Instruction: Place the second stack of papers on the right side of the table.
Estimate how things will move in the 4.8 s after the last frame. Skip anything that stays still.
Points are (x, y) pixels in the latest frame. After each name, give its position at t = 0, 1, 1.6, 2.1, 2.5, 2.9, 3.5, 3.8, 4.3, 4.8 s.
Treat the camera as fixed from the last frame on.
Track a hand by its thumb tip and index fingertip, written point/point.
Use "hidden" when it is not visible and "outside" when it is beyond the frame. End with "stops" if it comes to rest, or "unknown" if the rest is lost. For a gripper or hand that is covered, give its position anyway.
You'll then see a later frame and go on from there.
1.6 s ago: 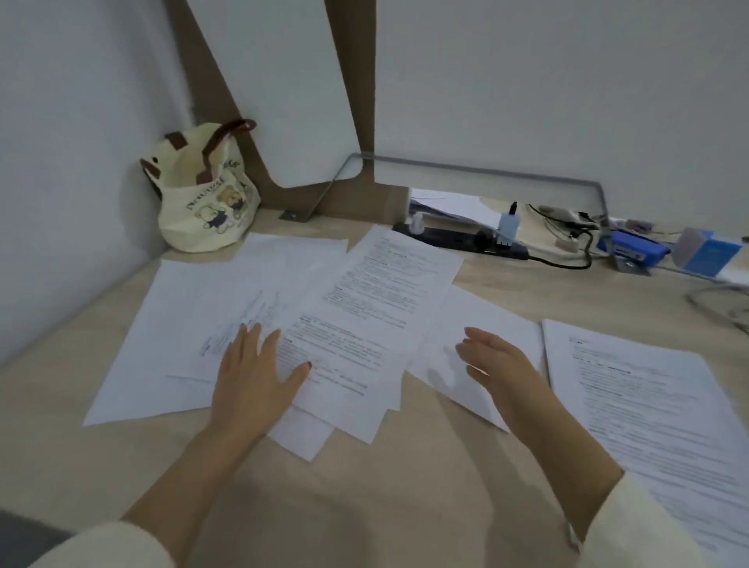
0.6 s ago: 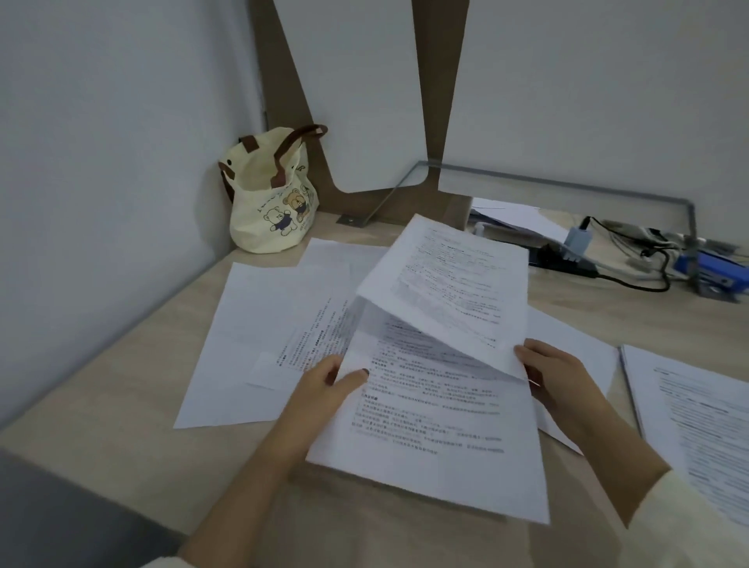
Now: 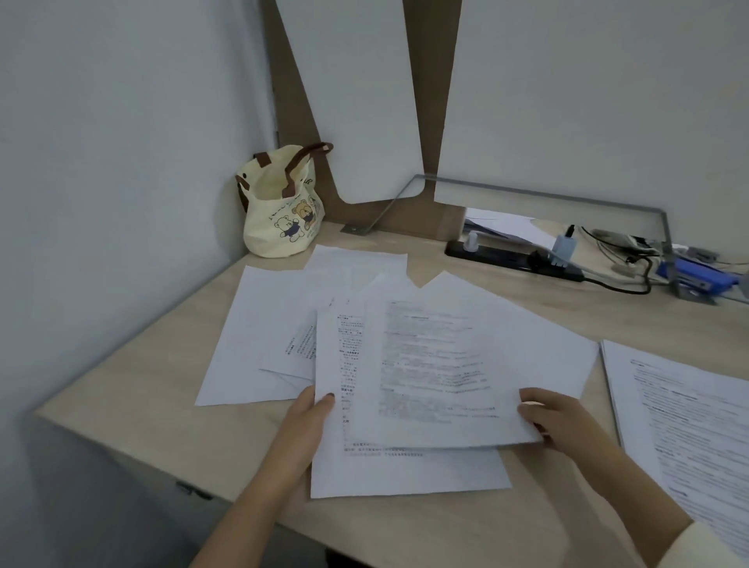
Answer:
printed paper sheets: (421, 386) (315, 361) (307, 357) (348, 389) (332, 438) (302, 355) hidden hidden hidden hidden
stack of densely printed papers: (298, 343) (416, 343) (412, 333) (482, 254) (420, 415) (389, 407) (449, 288) (457, 345) (521, 362) outside
left hand: (335, 394)/(343, 382) (262, 372)/(259, 351) (259, 371)/(260, 351) (293, 398)/(298, 376) (320, 411)/(331, 397) (349, 437)/(355, 401) (343, 374)/(347, 338) (369, 385)/(369, 337) (433, 389)/(438, 364) (659, 440)/(661, 403)
right hand: (522, 407)/(507, 409) (410, 321)/(433, 292) (439, 303)/(443, 305) (556, 271)/(560, 259) (500, 400)/(507, 392) (447, 414)/(459, 408) (519, 354)/(506, 326) (520, 391)/(509, 356) (588, 425)/(573, 398) outside

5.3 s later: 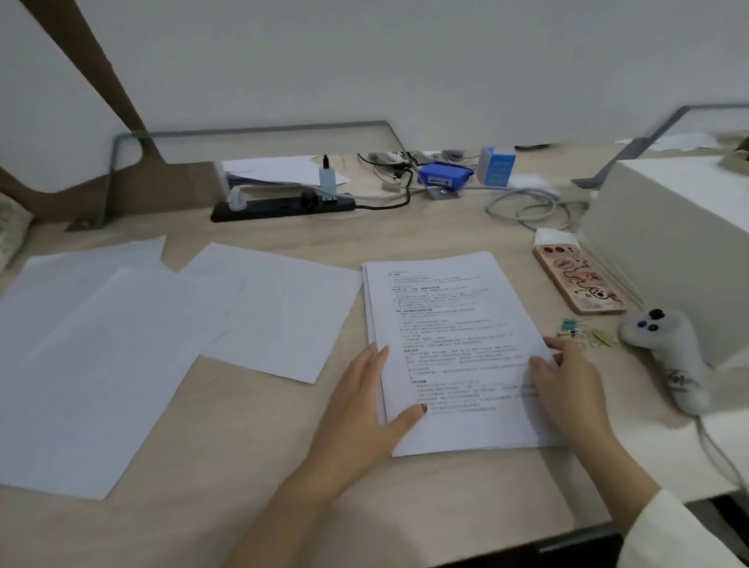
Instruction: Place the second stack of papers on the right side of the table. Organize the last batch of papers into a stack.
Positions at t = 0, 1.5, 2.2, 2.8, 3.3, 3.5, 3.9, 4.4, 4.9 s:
stack of densely printed papers: (456, 349) (439, 325) stops
sheet with dense text: (99, 381) (99, 381) (87, 315) (85, 387) outside outside outside (69, 435) (60, 438)
sheet with boxed text: (275, 307) (275, 307) (218, 302) (134, 270) (132, 351) (136, 365) (154, 351) (166, 341) (157, 341)
left hand: (422, 401)/(386, 335) (169, 413)/(111, 379) outside/(5, 398) outside outside (26, 497)/(46, 465) (78, 410)/(90, 408) (95, 395)/(103, 338) (103, 389)/(106, 349)
right hand: (535, 358)/(541, 339) (289, 363)/(302, 322) (274, 347)/(267, 331) (238, 283)/(235, 263) (268, 366)/(264, 349) (257, 385)/(248, 369) (265, 367)/(263, 353) (275, 375)/(270, 359) (272, 373)/(263, 358)

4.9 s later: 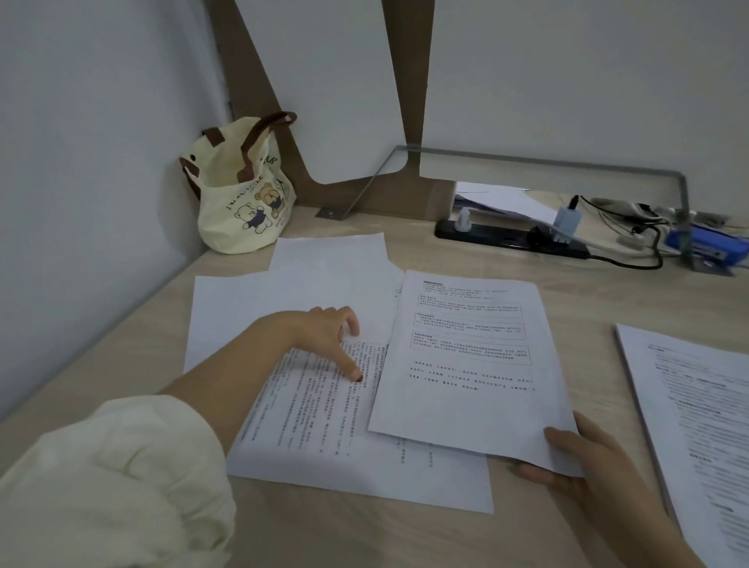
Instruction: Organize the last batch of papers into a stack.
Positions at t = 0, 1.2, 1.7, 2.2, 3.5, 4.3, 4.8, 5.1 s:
sheet with dense text: (328, 410) (317, 394) (318, 530) hidden hidden hidden hidden hidden
sheet with boxed text: (470, 365) (431, 358) (316, 384) (177, 432) (321, 533) (295, 482) hidden hidden
sheet with boxed text: (228, 310) (228, 310) (228, 310) (300, 355) (345, 398) (405, 372) (358, 428) (295, 412)
left hand: (363, 377)/(360, 337) (315, 331)/(321, 330) (238, 404)/(241, 379) (86, 461)/(89, 426) (291, 427)/(286, 391) (274, 442)/(290, 401) (285, 422)/(295, 397) (212, 412)/(214, 384)
right hand: (539, 431)/(525, 408) (503, 425)/(492, 402) (442, 414)/(430, 404) (334, 390)/(375, 374) (408, 469)/(378, 451) (460, 392)/(459, 369) (429, 387)/(419, 382) (406, 340)/(413, 325)

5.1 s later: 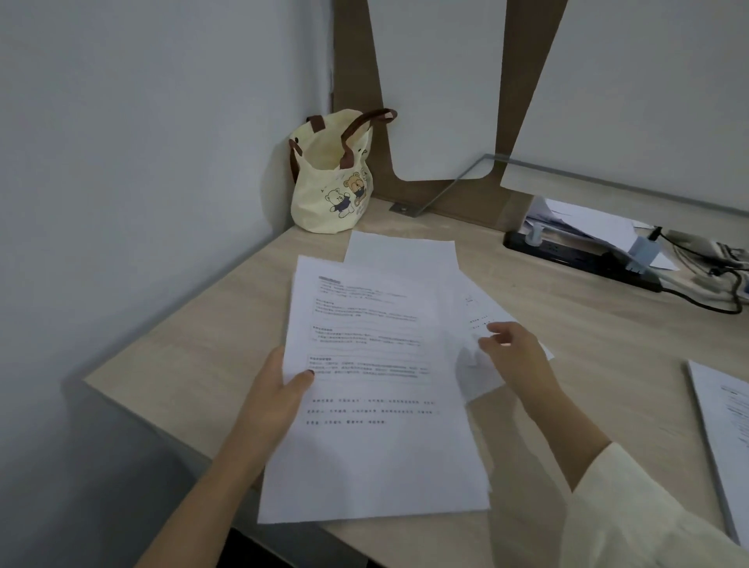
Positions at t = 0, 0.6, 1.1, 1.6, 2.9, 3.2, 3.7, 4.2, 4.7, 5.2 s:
sheet with boxed text: (372, 381) (357, 386) (393, 392) (380, 461) hidden hidden hidden hidden hidden hidden
sheet with dense text: (410, 258) (415, 279) (547, 226) (392, 366) (360, 372) (372, 371) (362, 382) hidden hidden hidden
papers with boxed text: (486, 322) (486, 322) (486, 322) (486, 322) (461, 311) (534, 260) (444, 355) (429, 406) (645, 320) (675, 397)
left hand: (310, 365)/(312, 342) (289, 366)/(283, 344) (331, 388)/(313, 334) (340, 375)/(359, 375) (312, 365)/(300, 331) (311, 365)/(301, 329) (319, 357)/(321, 340) (360, 389)/(366, 353) (491, 358)/(504, 310) (532, 351)/(535, 316)
right hand: (481, 335)/(486, 323) (460, 339)/(465, 345) (636, 288)/(611, 268) (443, 471)/(427, 458) (504, 352)/(529, 348) (581, 336)/(587, 317) (488, 409)/(485, 384) (508, 434)/(504, 407) (744, 363)/(730, 326) outside/(727, 353)

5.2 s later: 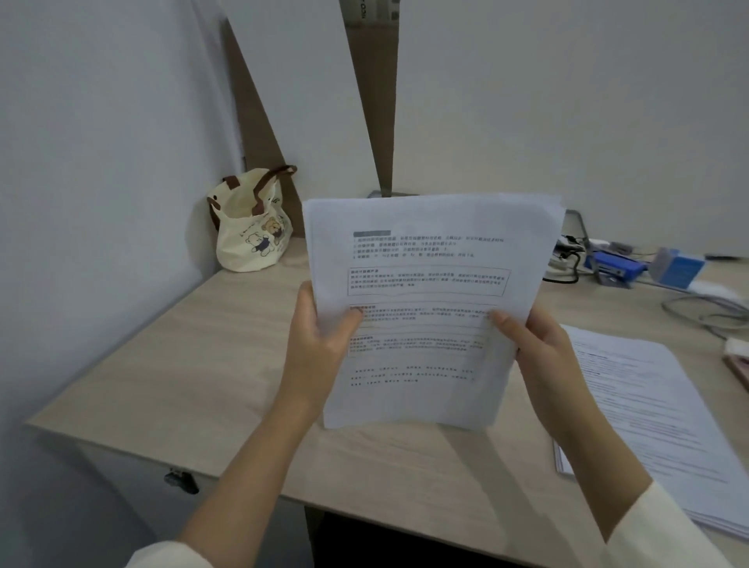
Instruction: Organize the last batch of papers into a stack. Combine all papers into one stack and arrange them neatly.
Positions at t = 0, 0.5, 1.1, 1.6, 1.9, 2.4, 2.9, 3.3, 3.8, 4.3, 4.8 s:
thick stack of printed papers: hidden hidden (722, 520) (722, 520) (641, 418) (600, 330) (567, 294) (559, 312) (573, 319) (542, 334) (557, 339)
papers with boxed text: (424, 310) (436, 309) (615, 373) (645, 404) hidden hidden hidden hidden hidden hidden hidden
left hand: (361, 307)/(349, 281) (371, 359)/(373, 334) (542, 364)/(538, 349) (573, 398)/(586, 375) (559, 396)/(564, 377) (518, 323)/(514, 317) (473, 321)/(473, 297) (488, 237)/(482, 236) (494, 207)/(478, 208) (512, 204)/(461, 155) (621, 242)/(599, 235)
right hand: (493, 313)/(484, 290) (491, 364)/(480, 346) (698, 401)/(679, 393) (718, 434)/(718, 422) (705, 439)/(700, 438) (647, 376)/(633, 344) (604, 338)/(587, 313) (601, 336)/(587, 306) (616, 314)/(593, 296) (611, 332)/(592, 308) (615, 342)/(589, 324)

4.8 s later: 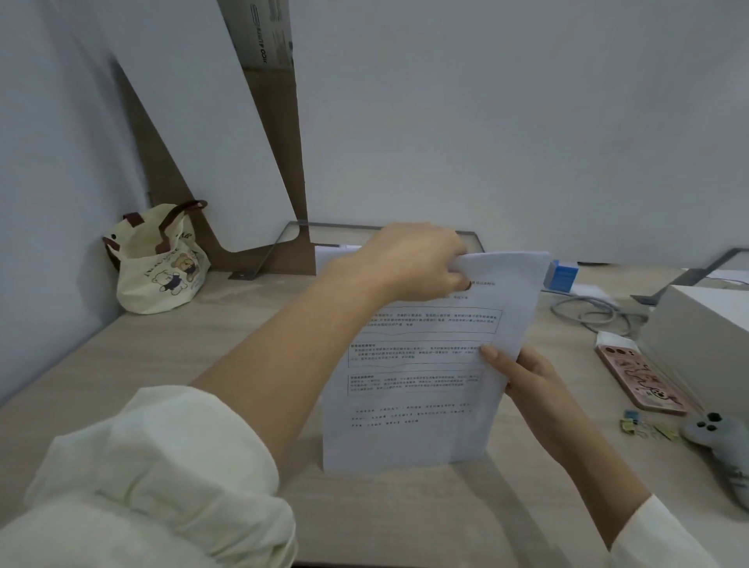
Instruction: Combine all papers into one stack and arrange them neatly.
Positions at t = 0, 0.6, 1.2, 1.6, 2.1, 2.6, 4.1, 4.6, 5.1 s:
thick stack of printed papers: (415, 357) (437, 322) (420, 380) (420, 398) (410, 377) (400, 313) (419, 434) (422, 441) (426, 443)
left hand: (470, 267)/(459, 260) (340, 286)/(348, 284) (332, 392)/(340, 379) (328, 389)/(342, 395) (333, 375)/(336, 367) (331, 287)/(331, 277) (359, 393)/(348, 404) (364, 398)/(344, 382) (383, 398)/(363, 369)
right hand: (481, 351)/(466, 336) (526, 353)/(512, 332) (500, 392)/(486, 380) (497, 403)/(485, 388) (467, 415)/(472, 389) (478, 372)/(465, 350) (483, 419)/(466, 398) (485, 417)/(475, 398) (571, 418)/(589, 399)

